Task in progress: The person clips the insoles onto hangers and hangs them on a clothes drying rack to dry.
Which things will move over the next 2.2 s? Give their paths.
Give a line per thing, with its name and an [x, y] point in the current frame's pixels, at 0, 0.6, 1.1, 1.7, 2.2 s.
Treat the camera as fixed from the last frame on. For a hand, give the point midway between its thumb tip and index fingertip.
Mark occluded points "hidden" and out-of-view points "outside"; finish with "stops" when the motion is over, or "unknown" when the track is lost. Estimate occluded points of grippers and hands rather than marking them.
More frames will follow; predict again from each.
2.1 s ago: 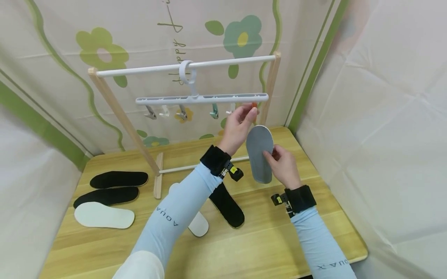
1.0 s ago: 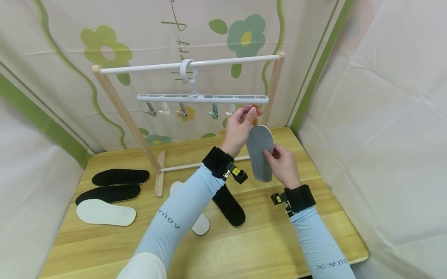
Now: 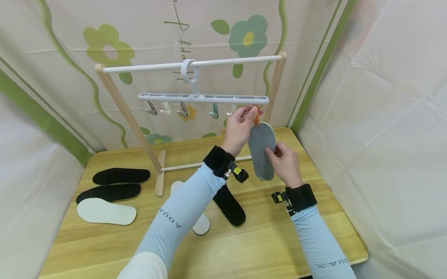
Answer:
gray insole: [262, 150] [262, 149] [260, 149] [254, 145] [250, 139]
right hand: [268, 149] [268, 147] [265, 146] [261, 145] [257, 140]

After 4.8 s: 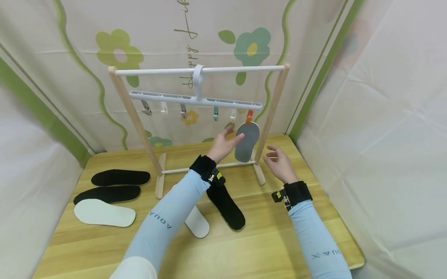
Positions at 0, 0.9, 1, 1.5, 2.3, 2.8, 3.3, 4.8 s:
black insole: [226, 205] [226, 205] [226, 205] [226, 205] [226, 205] [221, 198] [221, 199] [228, 190]
left hand: [237, 130] [204, 158] [200, 163] [182, 183] [175, 204] [178, 212] [181, 213] [186, 199]
right hand: [266, 152] [253, 180] [251, 182] [246, 188] [231, 186] [223, 185] [219, 190] [232, 184]

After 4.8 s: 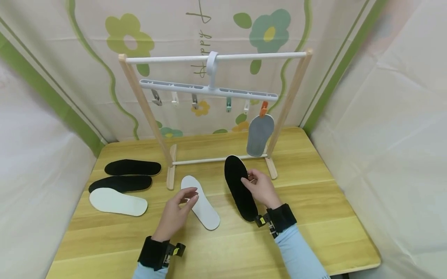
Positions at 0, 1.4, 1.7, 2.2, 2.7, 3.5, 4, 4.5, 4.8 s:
black insole: [240, 188] [246, 184] [246, 182] [248, 180] [250, 177] [249, 169] [246, 161] [246, 155] [245, 153]
left hand: [196, 194] [224, 129] [232, 117] [243, 109] [249, 97] [251, 105] stops
right hand: [244, 180] [251, 177] [251, 176] [253, 174] [255, 170] [255, 163] [253, 156] [253, 150] [253, 148]

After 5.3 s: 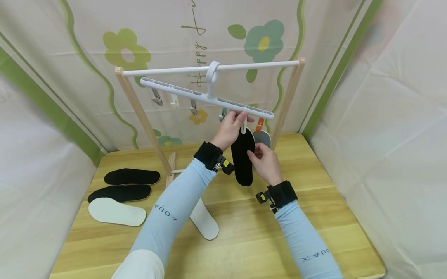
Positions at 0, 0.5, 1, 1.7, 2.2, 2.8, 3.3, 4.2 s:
black insole: [242, 157] [242, 156] [243, 151] [244, 146] [242, 144] [239, 142] stops
left hand: [247, 111] [247, 113] [249, 112] [249, 113] [245, 114] [235, 126] [211, 150] [175, 196]
right hand: [250, 151] [249, 149] [251, 147] [251, 145] [252, 146] [254, 152] [259, 165] [252, 193]

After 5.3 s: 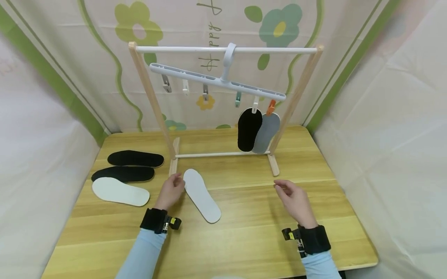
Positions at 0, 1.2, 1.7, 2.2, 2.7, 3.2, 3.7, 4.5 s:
white insole: [201, 195] [203, 196] [203, 198] [202, 177] [209, 148] [217, 139] [220, 140] [222, 138]
left hand: [181, 178] [190, 180] [188, 179] [192, 157] [203, 134] [214, 126] [218, 125] [222, 121]
right hand: [276, 187] [280, 151] [266, 131] [251, 118] [244, 107] [242, 100] [239, 93] [235, 94]

